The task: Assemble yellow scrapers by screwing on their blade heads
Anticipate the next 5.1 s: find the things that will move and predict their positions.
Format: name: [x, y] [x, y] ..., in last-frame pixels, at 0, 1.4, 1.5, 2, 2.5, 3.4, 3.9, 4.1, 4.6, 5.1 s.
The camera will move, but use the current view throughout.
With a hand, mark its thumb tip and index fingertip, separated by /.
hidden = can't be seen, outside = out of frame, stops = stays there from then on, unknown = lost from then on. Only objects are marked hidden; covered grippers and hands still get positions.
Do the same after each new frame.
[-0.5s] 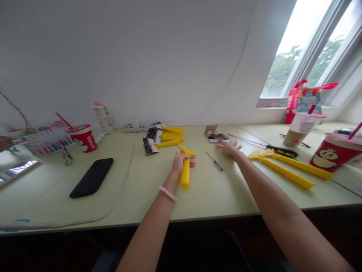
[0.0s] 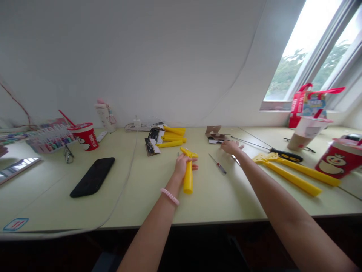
yellow scraper: [188, 172] [189, 172] [188, 171] [189, 159] [189, 156] [198, 161] [198, 157] [193, 153] [187, 151] [189, 155]
black and white cardboard sleeve: [215, 134] [214, 141] [213, 141] [221, 151] [204, 170] [206, 179] [210, 170] [201, 159] [205, 149] [198, 158]
left hand: [192, 160]/[191, 154] [193, 158]/[190, 153] [192, 158]/[190, 153] [182, 148]/[184, 145] [183, 148]/[184, 145] [194, 152]/[192, 151] [192, 151]/[191, 148] [188, 148]/[185, 143] [180, 145]/[182, 143] [188, 149]/[189, 148]
right hand: [222, 146]/[222, 145] [225, 146]/[216, 141] [226, 143]/[220, 141] [219, 145]/[214, 145] [203, 162]/[201, 163] [205, 162]/[200, 161] [207, 153]/[203, 153] [212, 148]/[207, 147] [211, 152]/[208, 148] [206, 157]/[204, 155]

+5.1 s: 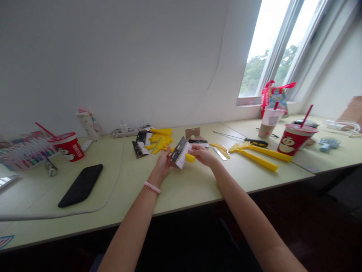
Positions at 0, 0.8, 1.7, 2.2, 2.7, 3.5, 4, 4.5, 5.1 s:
yellow scraper: [173, 151] [189, 153] [185, 150] [171, 140] [157, 136] stops
black and white cardboard sleeve: [180, 153] [184, 149] [173, 147] [153, 140] [143, 139] stops
yellow scraper: [256, 159] [256, 159] [256, 159] [256, 159] [256, 159] [257, 159] [233, 153] [168, 158] [169, 169]
left hand: [173, 147]/[174, 146] [173, 145]/[179, 143] [169, 151]/[170, 142] [151, 147]/[155, 143] [143, 138]/[142, 137] [172, 141]/[176, 140] [187, 148]/[189, 147] [157, 144]/[163, 143] [170, 148]/[171, 150]
right hand: [189, 151]/[187, 150] [193, 147]/[192, 146] [193, 155]/[188, 145] [197, 150]/[195, 143] [202, 157]/[197, 154] [225, 147]/[224, 143] [226, 147]/[225, 151] [178, 154]/[176, 157] [223, 145]/[223, 143]

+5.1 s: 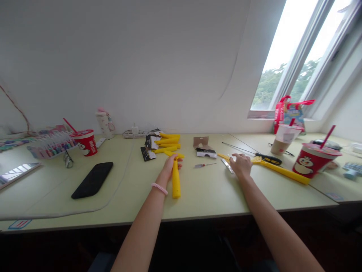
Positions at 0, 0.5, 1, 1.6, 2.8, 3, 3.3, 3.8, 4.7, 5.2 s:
yellow scraper: [176, 175] [183, 180] [183, 180] [180, 183] stops
metal scraper blade: [228, 166] [224, 159] [220, 152] [204, 157] [187, 156] stops
left hand: [178, 154]/[179, 156] [188, 161]/[189, 162] [188, 161]/[188, 162] [190, 163]/[190, 165] [189, 161]/[191, 164] [190, 159]/[191, 162] [190, 159]/[190, 163] [183, 156]/[183, 159] [188, 159]/[188, 161] [186, 158]/[184, 161]
right hand: [232, 157]/[232, 156] [226, 160]/[227, 164] [219, 148]/[219, 147] [206, 151]/[208, 152] [194, 160]/[192, 158] [192, 160]/[189, 161] [192, 161]/[189, 165] [192, 162]/[191, 166] [194, 163]/[195, 164] [222, 157]/[219, 155]

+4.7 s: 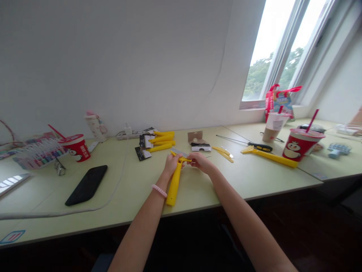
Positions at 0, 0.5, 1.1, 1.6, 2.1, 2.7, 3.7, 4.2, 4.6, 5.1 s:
yellow plastic clamp plate: [219, 150] [216, 149] [220, 149] [222, 150] [225, 148] [210, 134] [196, 146] [190, 148] [182, 154] [181, 154]
right hand: [188, 158]/[190, 159] [215, 149]/[213, 148] [223, 152]/[224, 148] [227, 151]/[229, 151] [231, 151]/[228, 149] [212, 136]/[211, 137] [196, 143]/[195, 145] [191, 150]/[194, 146] [186, 155]/[186, 154] [185, 156]/[181, 157]

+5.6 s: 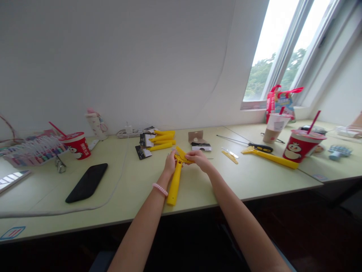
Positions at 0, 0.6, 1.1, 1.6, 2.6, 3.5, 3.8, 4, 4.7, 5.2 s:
yellow plastic clamp plate: [182, 154] [181, 157] [179, 157] [179, 157] [180, 158] [184, 157] [184, 157] [183, 156] [188, 149] [193, 155]
left hand: [176, 149]/[181, 154] [174, 153]/[175, 157] [173, 153]/[175, 155] [174, 152]/[176, 154] [174, 151]/[177, 154] [185, 155]/[185, 159] stops
right hand: [184, 156]/[183, 158] [183, 158]/[181, 159] [182, 159]/[179, 153] [182, 159]/[179, 154] [184, 159]/[182, 155] [187, 155]/[185, 155] [188, 154]/[185, 155] [186, 155]/[184, 155] [187, 153]/[188, 156] [192, 149]/[190, 151]

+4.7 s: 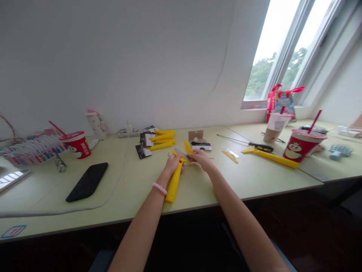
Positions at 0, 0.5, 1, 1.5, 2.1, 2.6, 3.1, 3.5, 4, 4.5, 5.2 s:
yellow plastic clamp plate: [188, 149] [193, 154] hidden hidden hidden hidden [194, 160] [192, 159] [194, 159] [199, 146] [198, 148]
left hand: [182, 154]/[183, 158] [184, 153]/[183, 156] [184, 152]/[185, 157] [177, 149]/[176, 152] [174, 148]/[173, 151] [180, 150]/[179, 152] stops
right hand: [187, 153]/[188, 155] [192, 148]/[190, 151] [184, 153]/[180, 156] [184, 154]/[183, 156] [187, 154]/[188, 156] [187, 154]/[189, 156] [198, 153]/[197, 155] [193, 161]/[195, 160] [194, 162]/[198, 161] [193, 149]/[197, 151] [189, 154]/[196, 156]

